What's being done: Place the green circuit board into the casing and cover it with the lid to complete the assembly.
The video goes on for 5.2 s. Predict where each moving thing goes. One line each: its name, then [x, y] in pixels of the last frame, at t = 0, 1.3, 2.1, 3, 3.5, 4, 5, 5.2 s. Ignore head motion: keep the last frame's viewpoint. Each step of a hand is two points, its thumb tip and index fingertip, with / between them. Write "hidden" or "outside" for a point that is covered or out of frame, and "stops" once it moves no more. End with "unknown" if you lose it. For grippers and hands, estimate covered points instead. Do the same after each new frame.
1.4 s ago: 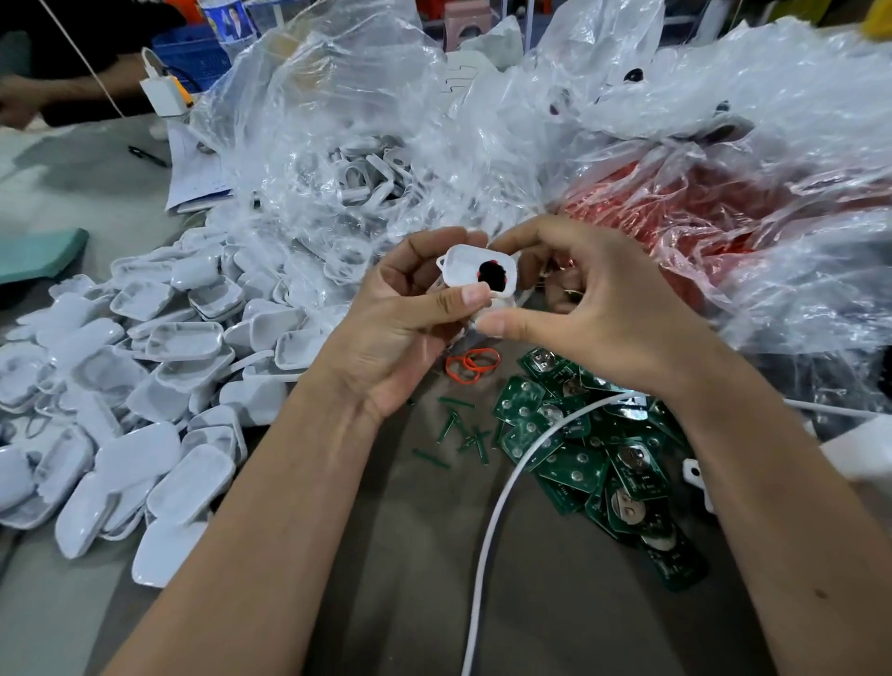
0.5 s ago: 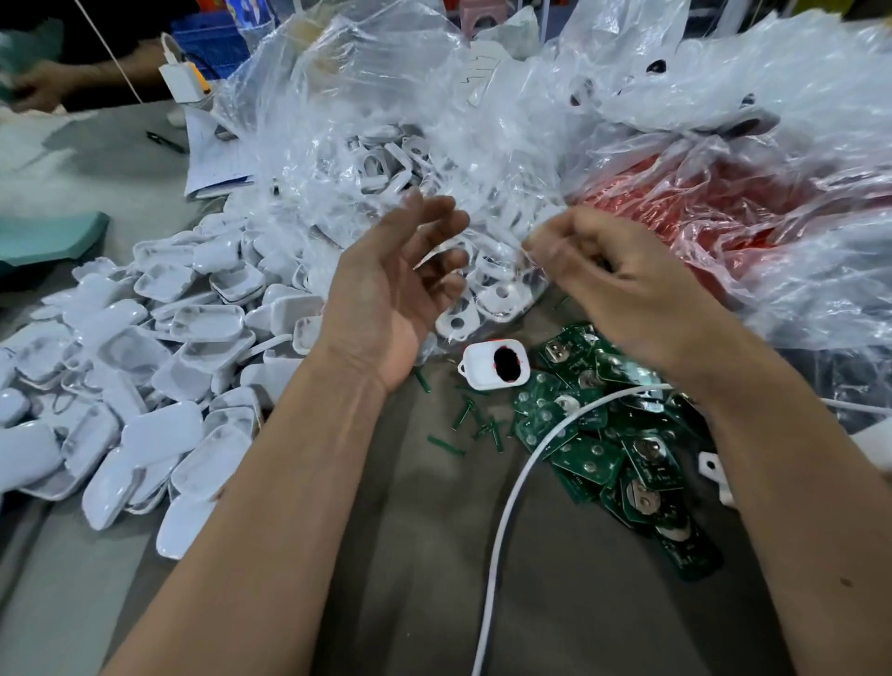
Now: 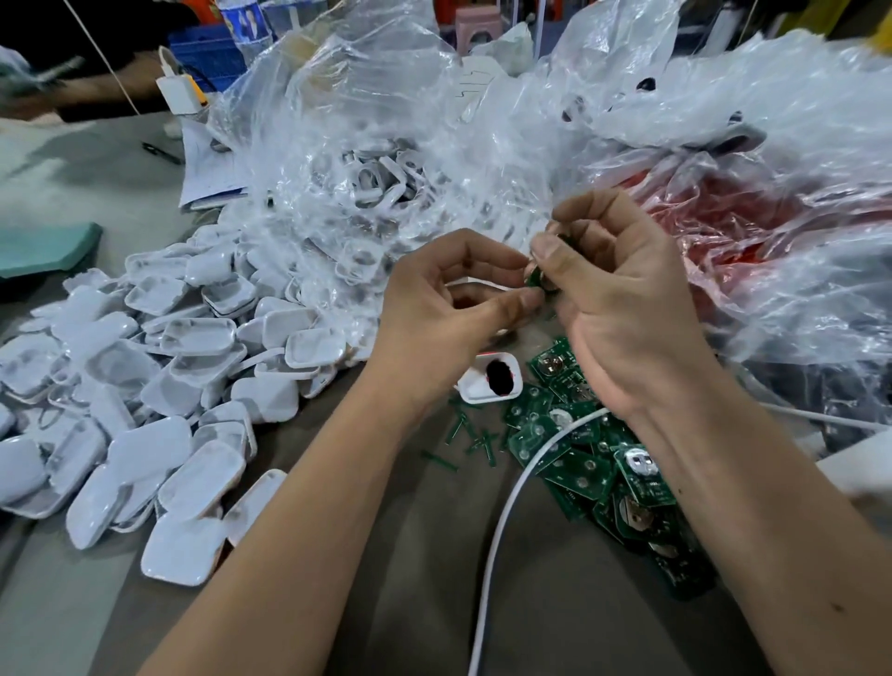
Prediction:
white plastic casing with dark button: [491, 378] [491, 378] [491, 378] [490, 354] [491, 299] [486, 282] [509, 358] [509, 360]
green circuit board: [538, 277] [517, 260] [599, 228] [540, 276] [561, 240] hidden hidden hidden
left hand: [528, 300]/[516, 279] [500, 278]/[483, 281] [523, 289]/[527, 285] [489, 389]/[486, 349] [500, 326]/[494, 289] [498, 305]/[484, 274] [516, 393]/[506, 333] [518, 334]/[500, 302]
right hand: [531, 245]/[554, 223] [512, 264]/[522, 259] [585, 227]/[605, 240] [542, 284]/[555, 258] [557, 262]/[563, 234] [571, 233]/[594, 271] [581, 171]/[585, 144] [610, 121]/[617, 106]

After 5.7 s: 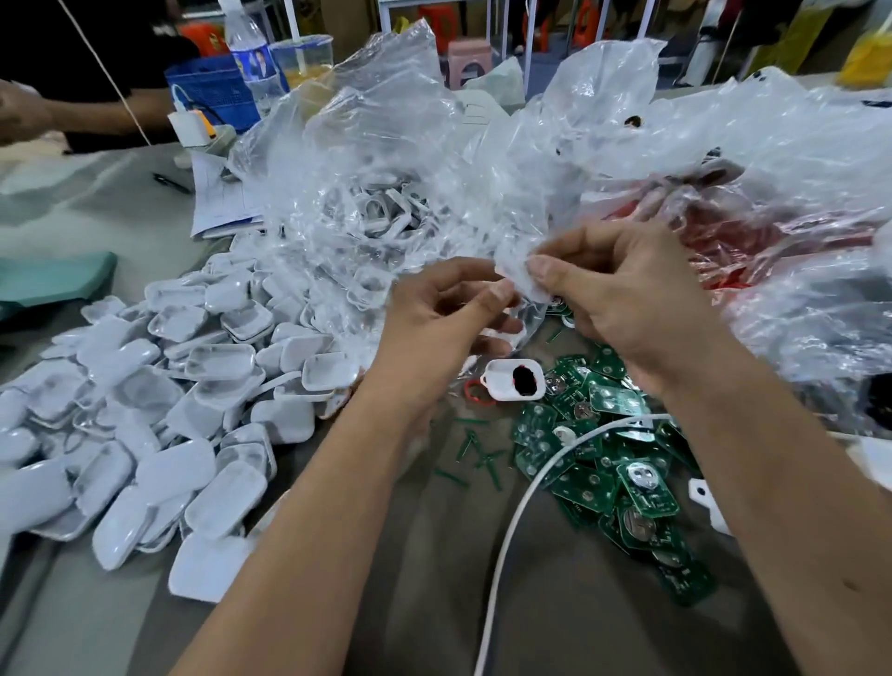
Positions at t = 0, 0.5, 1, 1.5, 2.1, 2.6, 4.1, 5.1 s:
white plastic casing with dark button: [514, 379] [514, 379] [514, 379] [514, 379] [514, 370] [512, 351] [515, 328] [509, 303]
small translucent plastic film: [521, 272] [517, 304] [533, 307] [534, 316] [536, 319] [518, 338] [516, 328] [510, 307]
left hand: [509, 289]/[507, 278] [503, 311]/[507, 303] [520, 311]/[516, 297] [504, 401]/[493, 345] [520, 395]/[503, 357] [518, 374]/[499, 342] [514, 356]/[506, 316] [506, 314]/[543, 281]
right hand: [533, 266]/[533, 266] [545, 274]/[531, 280] [528, 290]/[498, 284] [552, 309]/[541, 304] [551, 307]/[550, 305] [535, 321]/[538, 317] [521, 332]/[534, 325] [573, 244]/[585, 260]

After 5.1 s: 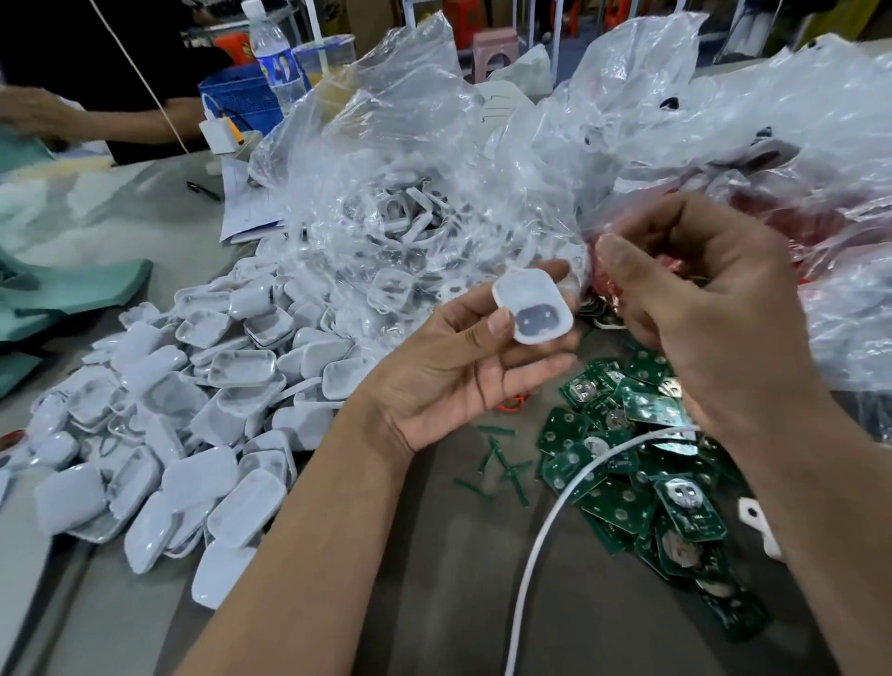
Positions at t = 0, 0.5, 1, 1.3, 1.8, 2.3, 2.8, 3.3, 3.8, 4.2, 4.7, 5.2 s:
white plastic casing with dark button: [532, 305] [537, 331] [535, 338] [532, 320] [526, 316] [518, 310] [508, 299] [512, 297] [499, 288] [525, 299] [538, 309] [541, 310]
green circuit board: hidden [621, 313] [630, 320] [646, 316] [640, 319] [615, 272] [636, 261] [612, 275] [590, 288] [583, 287] [557, 298] [554, 307]
small translucent plastic film: [534, 309] [539, 337] [536, 343] [532, 324] [526, 320] [521, 315] [513, 300] [516, 297] [503, 286] [529, 299] hidden hidden
left hand: [529, 318]/[571, 280] [532, 337]/[571, 327] [535, 344]/[566, 331] [528, 325]/[567, 314] [530, 328]/[575, 317] [532, 341]/[553, 283] [531, 331]/[523, 277] [526, 337]/[511, 276] [517, 320]/[497, 270] [547, 335]/[519, 283] [567, 337]/[531, 291] [567, 343]/[535, 299]
right hand: [603, 239]/[618, 256] [541, 330]/[553, 325] [536, 342]/[550, 342] [549, 299]/[540, 311] [550, 284]/[526, 292] [581, 289]/[617, 225] [592, 280]/[640, 266] [596, 277]/[601, 280] [589, 289]/[598, 255] [593, 275]/[594, 265] [568, 282]/[579, 280] [567, 287]/[577, 287]

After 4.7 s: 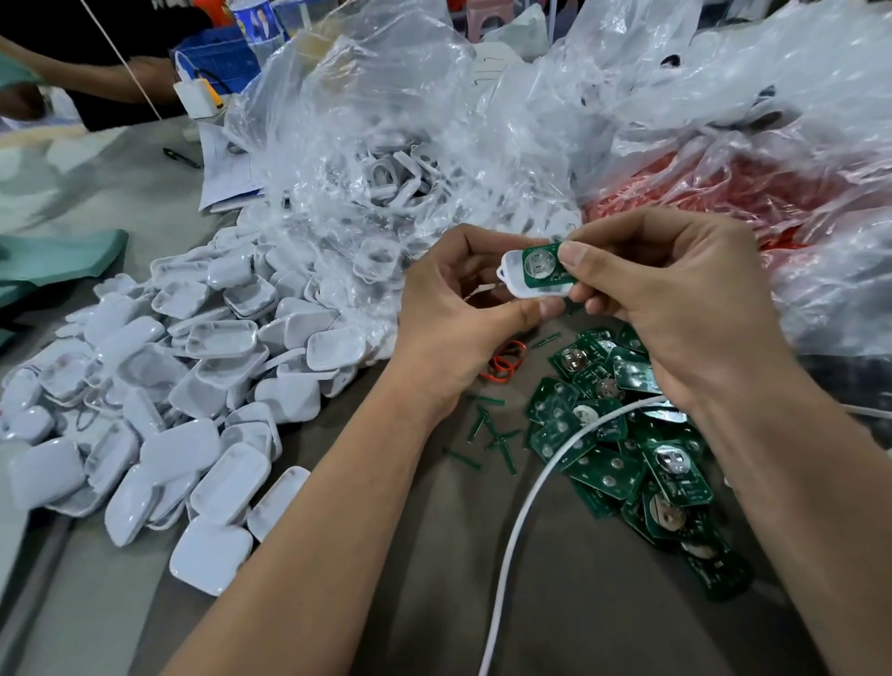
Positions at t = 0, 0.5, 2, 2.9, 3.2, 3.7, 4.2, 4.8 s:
white plastic casing with dark button: [530, 277] [533, 279] [524, 282] [525, 283] [520, 280] [527, 293] stops
green circuit board: [549, 265] [546, 274] [537, 283] [539, 282] [533, 282] [538, 293] stops
left hand: [560, 306]/[523, 258] [560, 312]/[527, 267] [551, 320]/[522, 267] [551, 321]/[527, 261] [549, 323]/[526, 260] [553, 336]/[532, 274] stops
right hand: [561, 248]/[573, 244] [560, 253]/[571, 252] [538, 287]/[541, 257] [539, 290]/[542, 265] [534, 294]/[537, 269] [539, 305]/[542, 280] [536, 310]/[541, 291] [533, 306]/[542, 284]

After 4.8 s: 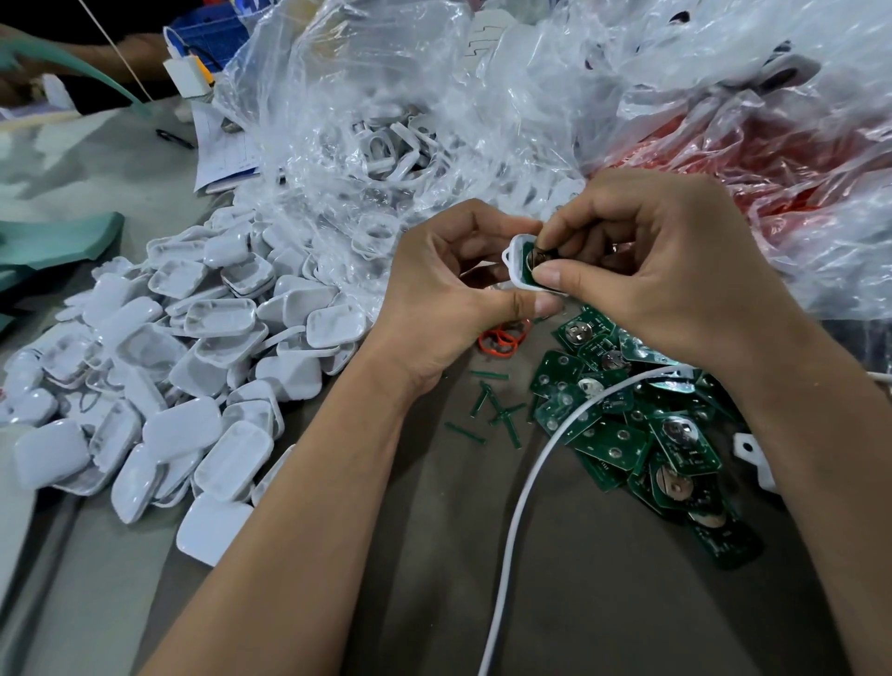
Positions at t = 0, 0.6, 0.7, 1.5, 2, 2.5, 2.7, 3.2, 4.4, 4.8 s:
white plastic casing with dark button: [524, 263] [527, 260] [527, 258] [529, 235] [535, 240] [534, 244] [533, 245] [534, 248] [517, 221] [526, 220]
green circuit board: [535, 263] [538, 260] [539, 258] [527, 234] [533, 241] [534, 245] [533, 246] [534, 251] [516, 214] [526, 220]
left hand: [554, 310]/[530, 242] [551, 305]/[536, 245] [548, 304]/[536, 244] [507, 242]/[547, 223] [509, 247]/[547, 231] [509, 255]/[550, 240] [506, 255]/[547, 242] [509, 258]/[543, 240] [495, 227]/[539, 216] [502, 235]/[544, 211]
right hand: [536, 276]/[545, 252] [537, 273]/[545, 251] [534, 266]/[546, 240] [549, 227]/[547, 207] [537, 239]/[546, 212] [543, 235]/[551, 215] [540, 241]/[549, 218] [540, 246]/[549, 221] [559, 196]/[537, 190] [572, 194]/[556, 189]

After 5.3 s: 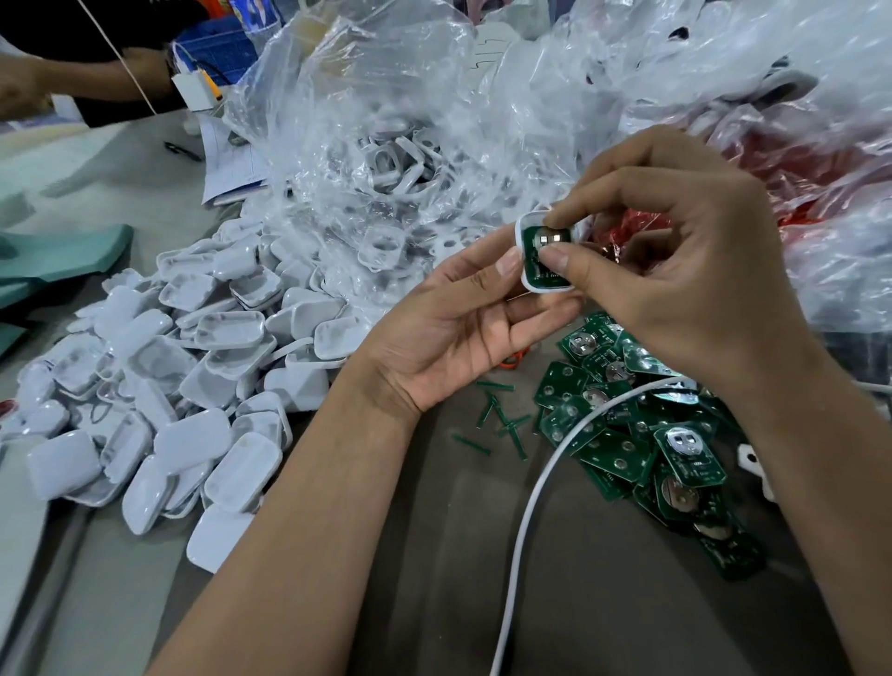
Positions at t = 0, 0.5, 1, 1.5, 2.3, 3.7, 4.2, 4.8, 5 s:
white plastic casing with dark button: [544, 252] [543, 254] [538, 252] [388, 153] [280, 142] [501, 227] [512, 237] [529, 257] [527, 259]
green circuit board: [546, 256] [544, 259] [540, 256] [389, 150] [276, 135] [504, 225] [516, 234] hidden hidden
white plastic lid: hidden hidden hidden hidden [439, 251] [597, 186] [573, 207] [539, 232] [538, 234]
left hand: [531, 265]/[559, 234] [534, 270]/[559, 232] [527, 270]/[552, 233] [380, 175]/[407, 140] [265, 159]/[291, 134] [515, 269]/[489, 209] [529, 277]/[496, 225] [560, 265]/[516, 230] [557, 270]/[517, 232]
right hand: [549, 249]/[557, 229] [545, 250]/[553, 233] [543, 249]/[545, 227] [519, 269]/[521, 251] [436, 269]/[427, 231] [591, 181]/[589, 175] [577, 199]/[564, 174] [548, 221]/[556, 192] [547, 224]/[555, 198]

